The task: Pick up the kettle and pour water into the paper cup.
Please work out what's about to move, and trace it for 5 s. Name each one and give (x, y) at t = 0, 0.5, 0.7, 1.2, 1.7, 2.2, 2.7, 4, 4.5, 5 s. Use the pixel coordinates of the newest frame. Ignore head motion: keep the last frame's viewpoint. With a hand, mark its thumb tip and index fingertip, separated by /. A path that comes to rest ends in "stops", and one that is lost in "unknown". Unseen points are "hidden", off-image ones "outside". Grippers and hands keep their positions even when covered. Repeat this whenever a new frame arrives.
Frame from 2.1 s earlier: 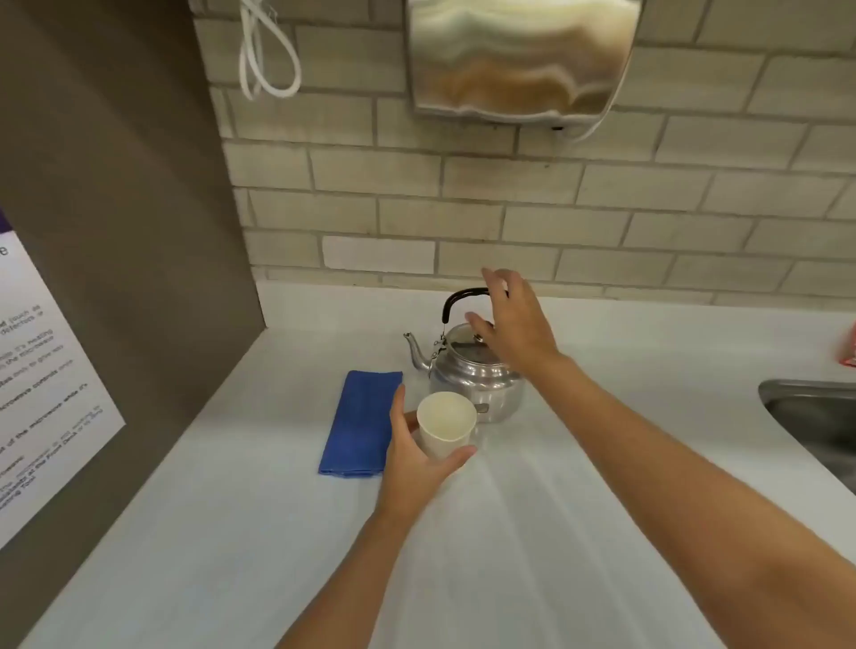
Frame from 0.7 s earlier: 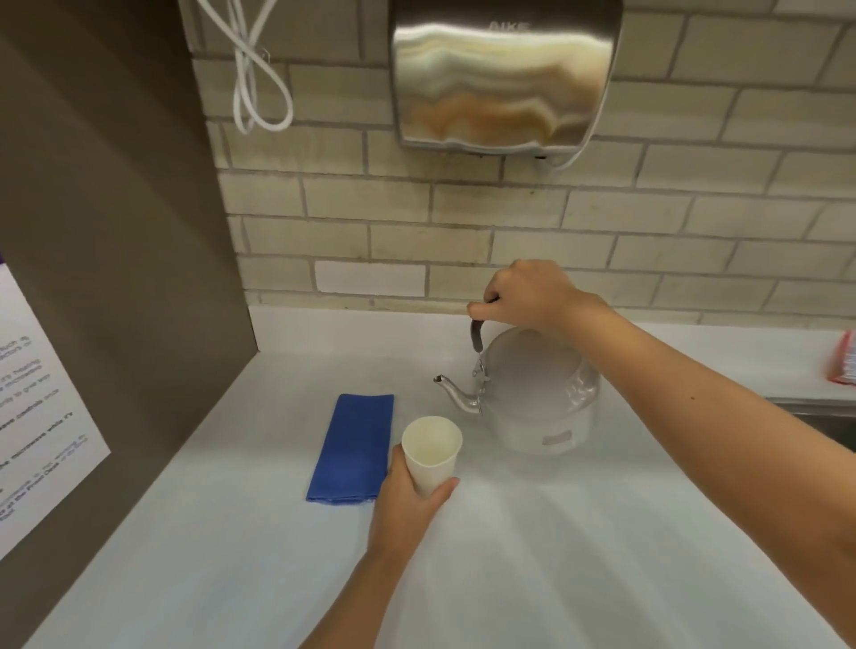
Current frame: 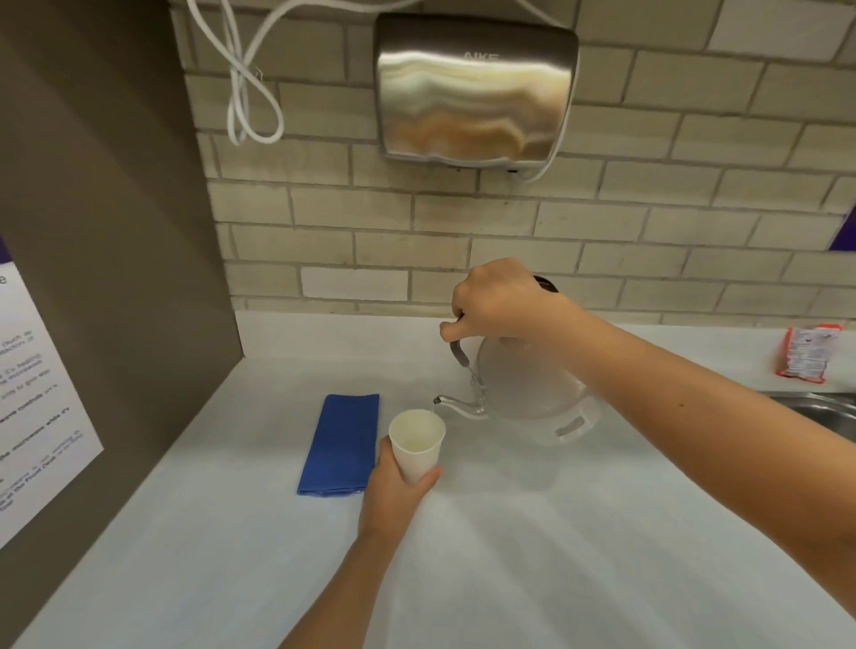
right hand: (443, 320)/(486, 315) (433, 321)/(477, 311) (433, 320)/(477, 311) (434, 323)/(478, 313) (432, 334)/(483, 316) (436, 345)/(484, 321) (433, 345)/(479, 322) (436, 348)/(478, 332) (436, 351)/(480, 329) (433, 353)/(473, 336)

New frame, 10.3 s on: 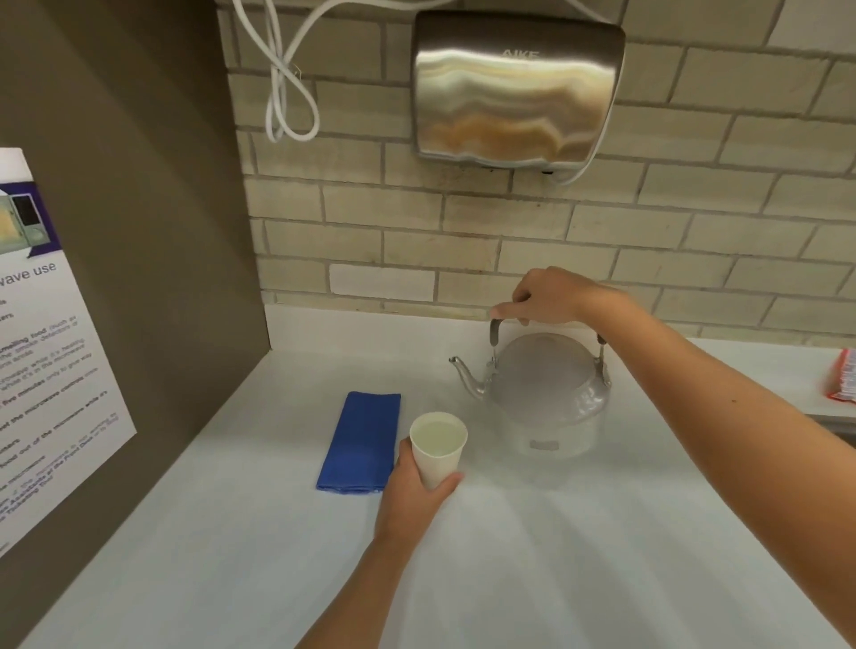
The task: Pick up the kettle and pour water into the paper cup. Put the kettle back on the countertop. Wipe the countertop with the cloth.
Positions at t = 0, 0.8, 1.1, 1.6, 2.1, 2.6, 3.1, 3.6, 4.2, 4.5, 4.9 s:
steel kettle with black handle: (546, 387) (480, 392) (476, 391) stops
folded blue cloth: (361, 442) (361, 442) (361, 442) (361, 442) (361, 442) (361, 442) (361, 442) (367, 438) (338, 476) (300, 504) (302, 569)
left hand: (464, 472)/(424, 439) (464, 471)/(421, 437) (465, 471)/(421, 436) (465, 470)/(421, 436) (467, 470)/(421, 433) (455, 497)/(412, 446) (380, 473)/(384, 443) (394, 427)/(384, 399) (361, 465)/(369, 430) (326, 486)/(330, 448) (322, 549)/(334, 500)
right hand: (487, 308)/(528, 324) (445, 322)/(476, 338) (442, 321)/(477, 335) (439, 320)/(471, 337) (440, 319)/(465, 338) (470, 334)/(478, 315) (470, 525)/(491, 495) (467, 536)/(491, 495) (468, 537)/(491, 497) (468, 539)/(490, 500) (473, 550)/(490, 504)

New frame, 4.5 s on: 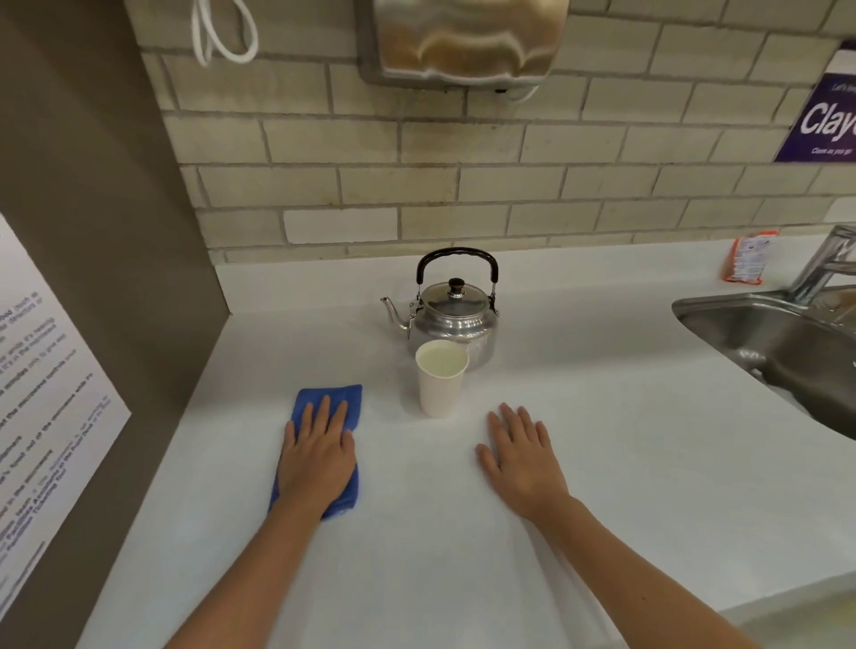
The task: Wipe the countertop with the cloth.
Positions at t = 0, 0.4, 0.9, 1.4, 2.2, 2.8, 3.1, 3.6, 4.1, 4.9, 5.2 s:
folded blue cloth: (320, 450) (343, 502) (371, 518) (387, 518) (483, 508) (540, 411) (538, 432) (515, 422) (518, 412) (559, 401) (534, 429)
left hand: (342, 428)/(334, 395) (358, 480)/(356, 438) (392, 488)/(379, 448) (406, 487)/(388, 448) (371, 446)/(356, 427) (386, 463)/(372, 432) stops
right hand: (482, 443)/(492, 409) (489, 450)/(493, 412) (494, 454)/(493, 415) (494, 453)/(493, 414) (454, 473)/(453, 438) (510, 399)/(518, 374) (515, 426)/(498, 399) (489, 416)/(473, 392) (484, 410)/(469, 388) (520, 395)/(510, 370) (498, 427)/(477, 399)

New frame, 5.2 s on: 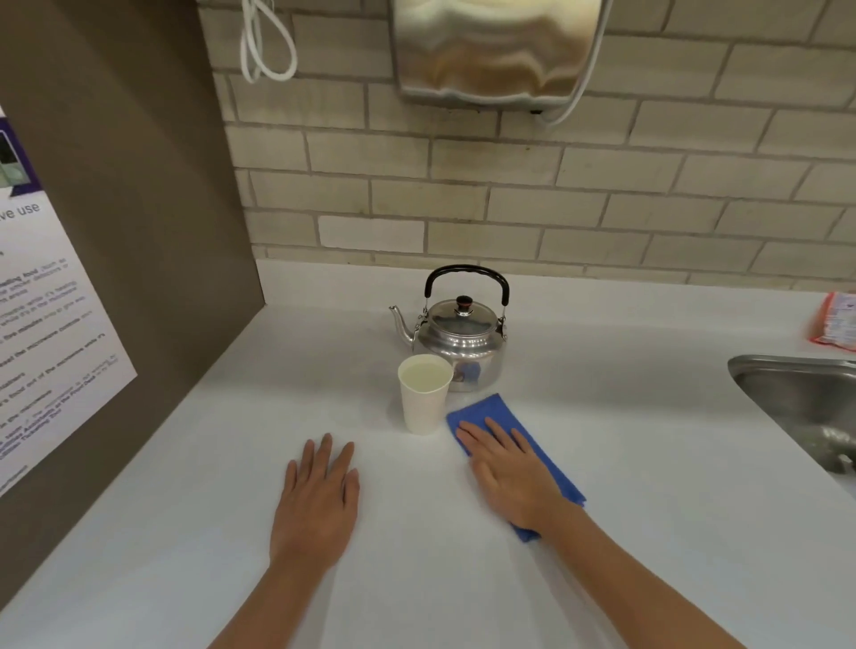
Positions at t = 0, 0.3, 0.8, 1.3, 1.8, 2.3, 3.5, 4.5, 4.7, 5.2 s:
folded blue cloth: (514, 464) (532, 452) (539, 499) (527, 528) (524, 531) (503, 533) (387, 528) (315, 480) (306, 430) (294, 427)
left hand: (349, 466)/(345, 432) (349, 465)/(345, 431) (344, 468)/(344, 436) (340, 489)/(343, 448) (339, 489)/(342, 449) (330, 482)/(336, 448) (396, 481)/(373, 442) (344, 445)/(334, 409) (328, 400)/(317, 373) (318, 399)/(311, 372)
right hand: (476, 454)/(462, 421) (489, 436)/(489, 405) (492, 477)/(495, 439) (481, 503)/(489, 460) (489, 506)/(487, 462) (470, 510)/(468, 463) (446, 469)/(450, 435) stops

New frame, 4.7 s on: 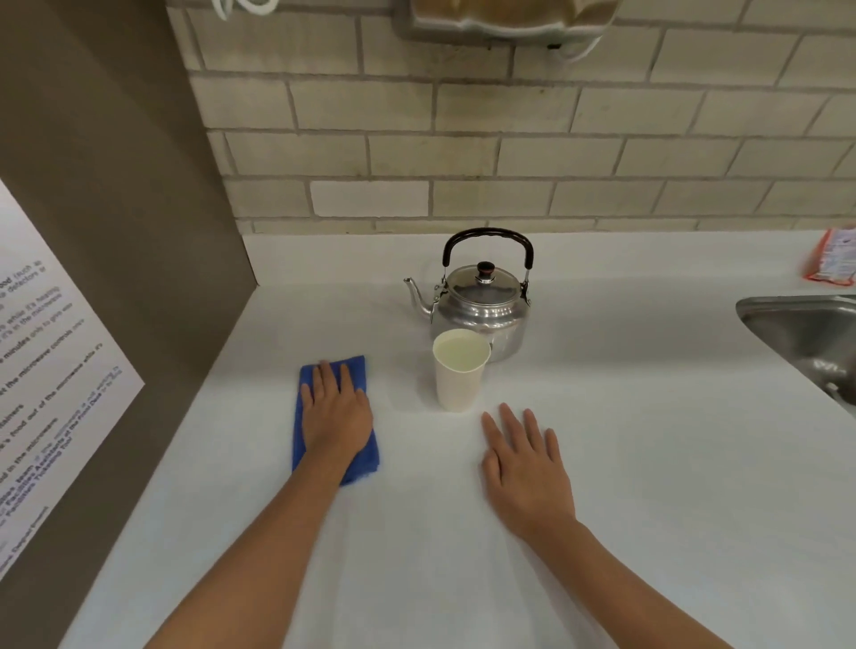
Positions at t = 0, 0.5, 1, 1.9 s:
folded blue cloth: (334, 420) (320, 418) (325, 405) (371, 378)
left hand: (354, 386)/(337, 358) (342, 386)/(328, 358) (346, 375)/(335, 348) (389, 352)/(375, 328)

